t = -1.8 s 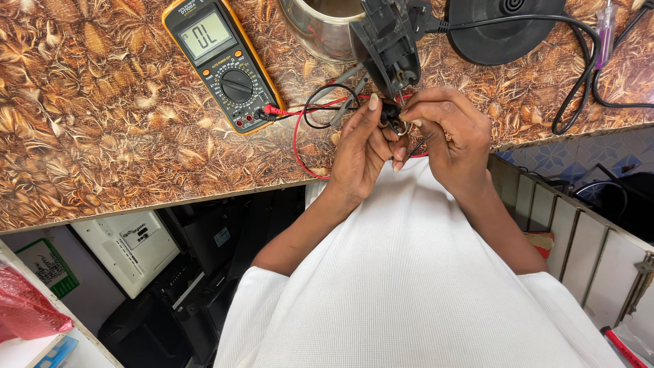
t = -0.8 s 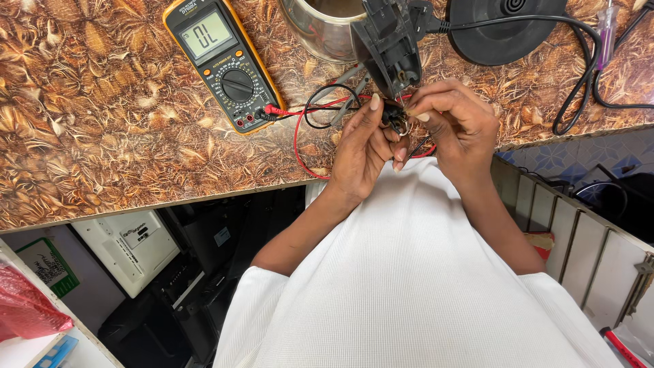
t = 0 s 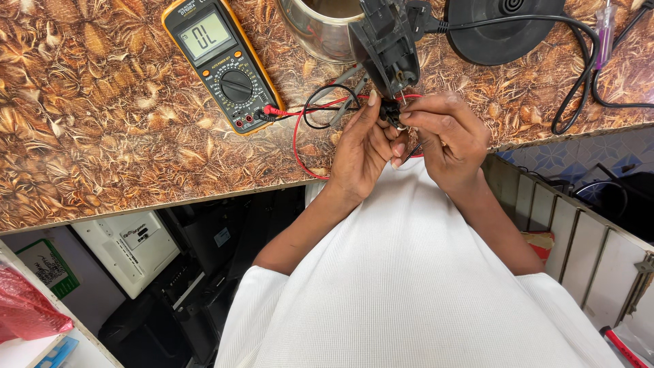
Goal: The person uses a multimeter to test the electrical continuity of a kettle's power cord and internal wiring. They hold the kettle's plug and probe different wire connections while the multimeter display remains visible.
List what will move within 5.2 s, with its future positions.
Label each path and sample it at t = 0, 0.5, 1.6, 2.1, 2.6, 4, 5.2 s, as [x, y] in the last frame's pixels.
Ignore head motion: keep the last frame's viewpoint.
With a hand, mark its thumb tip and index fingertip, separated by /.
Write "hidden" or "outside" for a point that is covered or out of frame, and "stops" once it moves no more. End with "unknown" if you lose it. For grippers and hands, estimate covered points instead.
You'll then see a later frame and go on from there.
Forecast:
right hand: [415, 121]/[402, 119] [414, 123]/[403, 122] [407, 111]/[407, 101] [410, 117]/[407, 121] [409, 113]/[403, 119] [412, 111]/[403, 114] [418, 115]/[407, 113]

